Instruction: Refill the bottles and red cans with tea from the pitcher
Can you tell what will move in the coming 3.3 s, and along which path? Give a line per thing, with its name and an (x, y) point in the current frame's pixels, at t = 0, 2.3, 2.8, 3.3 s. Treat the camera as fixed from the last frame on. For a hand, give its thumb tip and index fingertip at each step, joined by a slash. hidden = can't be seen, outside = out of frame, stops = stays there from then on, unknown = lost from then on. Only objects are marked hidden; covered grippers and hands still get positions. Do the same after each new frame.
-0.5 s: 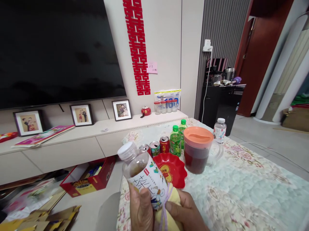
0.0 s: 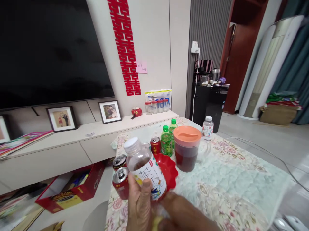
clear bottle with white cap and label: (146, 172) (216, 132) stops
right hand: (166, 208)/(160, 201) (214, 139)/(218, 136) (214, 139)/(218, 137) (220, 142)/(224, 141)

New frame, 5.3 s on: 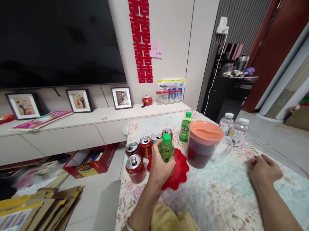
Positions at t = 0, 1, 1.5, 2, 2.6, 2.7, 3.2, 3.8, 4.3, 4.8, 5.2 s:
green plastic bottle: (167, 150) (177, 153) (175, 153) (171, 152) (172, 151) (172, 151) (175, 150) stops
green bottle cap: (167, 138) (174, 140) (195, 182) (198, 189) stops
tea pitcher with orange lid: (203, 144) (203, 144) (203, 144) (203, 144) (201, 144) (200, 144) (208, 147) (201, 148) (194, 148) (192, 147) (191, 147)
left hand: (172, 156)/(162, 140) (175, 161)/(166, 141) (173, 161)/(161, 142) (169, 159)/(156, 144) (170, 158)/(159, 146) stops
right hand: (258, 152)/(262, 153) (167, 141)/(168, 140) (192, 186)/(187, 178) (216, 169)/(220, 172) (223, 139)/(229, 150) (223, 138)/(230, 152) (232, 131)/(249, 146) (222, 125)/(237, 138) (212, 121)/(229, 133) (208, 118)/(222, 130) (206, 117)/(221, 129)

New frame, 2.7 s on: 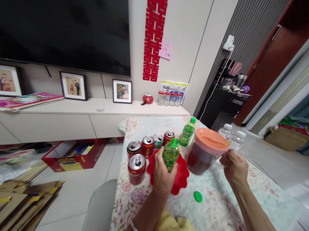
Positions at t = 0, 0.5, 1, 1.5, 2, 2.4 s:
tea pitcher with orange lid: (206, 151) (215, 155) (210, 156) (204, 156) (202, 154) (201, 154)
right hand: (229, 148)/(232, 162) (241, 144)/(253, 159) (236, 137)/(245, 151) (229, 131)/(239, 145) (226, 129)/(233, 141) (225, 127)/(233, 140)

